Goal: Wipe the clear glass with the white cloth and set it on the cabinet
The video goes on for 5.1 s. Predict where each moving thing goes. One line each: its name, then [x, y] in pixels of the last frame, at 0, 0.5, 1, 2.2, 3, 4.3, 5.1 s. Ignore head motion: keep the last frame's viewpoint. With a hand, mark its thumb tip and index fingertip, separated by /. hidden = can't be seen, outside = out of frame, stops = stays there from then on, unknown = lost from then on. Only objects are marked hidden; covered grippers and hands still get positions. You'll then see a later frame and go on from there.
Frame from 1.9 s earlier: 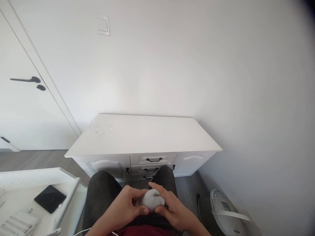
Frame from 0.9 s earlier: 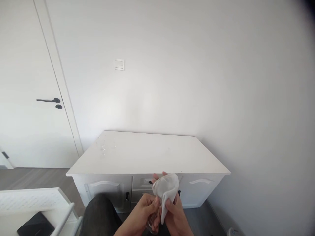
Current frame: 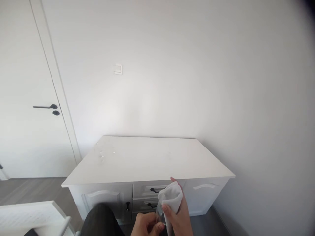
clear stemmed glass: [165, 206] [167, 211] [167, 213] [148, 218] [139, 224] [142, 228] [129, 228]
white cloth: [172, 199] [171, 207] [172, 209] [154, 235] [151, 230] [162, 223] outside
right hand: [165, 203]/[171, 187] [174, 214]/[163, 205] [163, 212]/[163, 201] outside outside [160, 230]/[161, 222] [163, 211]/[146, 214]

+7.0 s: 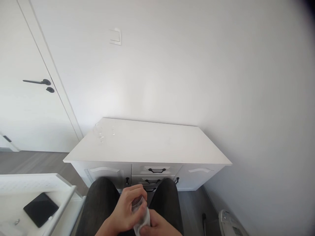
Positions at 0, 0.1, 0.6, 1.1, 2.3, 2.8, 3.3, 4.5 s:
clear stemmed glass: [138, 208] [137, 199] [137, 200] [140, 191] [134, 197] [143, 200] hidden [147, 206]
white cloth: [143, 220] [145, 200] [157, 196] [153, 199] [148, 207] [151, 198] [152, 203] [159, 209]
left hand: [146, 202]/[145, 205] [141, 191]/[139, 195] [138, 191]/[138, 193] [148, 192]/[139, 177] [144, 198]/[140, 191] [142, 204]/[151, 189] [140, 210]/[150, 194] [145, 179]/[142, 193]
right hand: [141, 227]/[135, 225] [145, 210]/[142, 201] [153, 188]/[150, 194] [149, 188]/[147, 200] [152, 200]/[146, 198] [151, 209]/[152, 195] [151, 208]/[149, 189] [155, 212]/[158, 198]

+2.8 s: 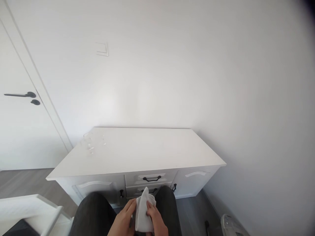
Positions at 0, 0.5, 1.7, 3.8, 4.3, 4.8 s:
clear stemmed glass: [135, 215] hidden [138, 222] hidden [127, 225] [131, 227]
white cloth: [144, 211] [143, 217] [150, 224] hidden hidden [146, 226]
left hand: [134, 220]/[143, 201] [132, 227]/[142, 207] [136, 190]/[133, 207] unknown
right hand: [144, 224]/[145, 208] [142, 223]/[141, 202] [146, 228]/[150, 211] unknown

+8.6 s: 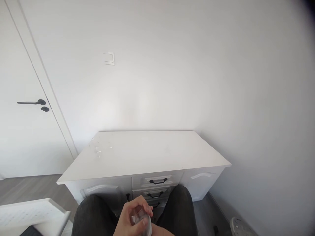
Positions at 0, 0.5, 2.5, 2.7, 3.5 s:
clear stemmed glass: [139, 220] [126, 222] [171, 148] [170, 147] [169, 150]
white cloth: [147, 225] [143, 218] [175, 148] [176, 148] [175, 154]
left hand: [149, 216]/[149, 214] [133, 216]/[132, 212] unknown
right hand: [137, 214]/[135, 213] [149, 198]/[142, 204] [174, 151]/[176, 149] [174, 150]/[176, 148] [173, 157]/[176, 156]

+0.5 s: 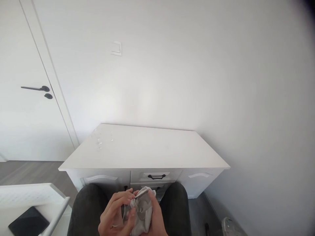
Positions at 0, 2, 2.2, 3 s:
clear stemmed glass: [126, 214] [171, 146] [171, 145] [169, 148]
white cloth: [141, 211] [176, 147] [176, 147] [175, 153]
right hand: [148, 193]/[141, 198] [174, 149]/[176, 148] [175, 149]/[177, 147] [173, 156]/[176, 154]

